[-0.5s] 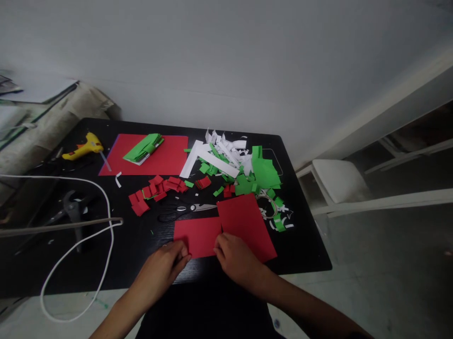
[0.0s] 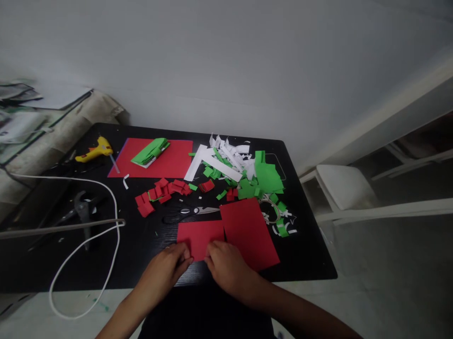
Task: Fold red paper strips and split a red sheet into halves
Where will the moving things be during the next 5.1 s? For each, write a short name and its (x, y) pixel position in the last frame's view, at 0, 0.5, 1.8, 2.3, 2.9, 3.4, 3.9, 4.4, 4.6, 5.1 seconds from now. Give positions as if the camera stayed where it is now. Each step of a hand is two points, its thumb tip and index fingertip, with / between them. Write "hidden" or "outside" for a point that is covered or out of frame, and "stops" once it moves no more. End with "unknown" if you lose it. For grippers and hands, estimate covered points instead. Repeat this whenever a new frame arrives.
creased red paper sheet: (201, 239) (202, 239) (198, 241) (197, 236) (208, 230) (208, 241) (211, 250) (208, 236) (210, 227) (209, 227)
left hand: (191, 257)/(186, 264) (189, 258)/(186, 263) (170, 252)/(161, 264) (179, 250)/(171, 229) (194, 221)/(189, 227) (192, 227)/(189, 233) (192, 231)/(203, 241) (193, 220)/(190, 231) (190, 217)/(187, 228) (190, 220)/(183, 215)
right hand: (209, 258)/(207, 257) (228, 254)/(226, 260) (218, 242)/(210, 233) (216, 245)/(211, 234) (234, 206)/(226, 210) (226, 225)/(223, 221) (218, 236)/(213, 231) (238, 205)/(221, 219) (248, 201)/(220, 220) (225, 223)/(223, 214)

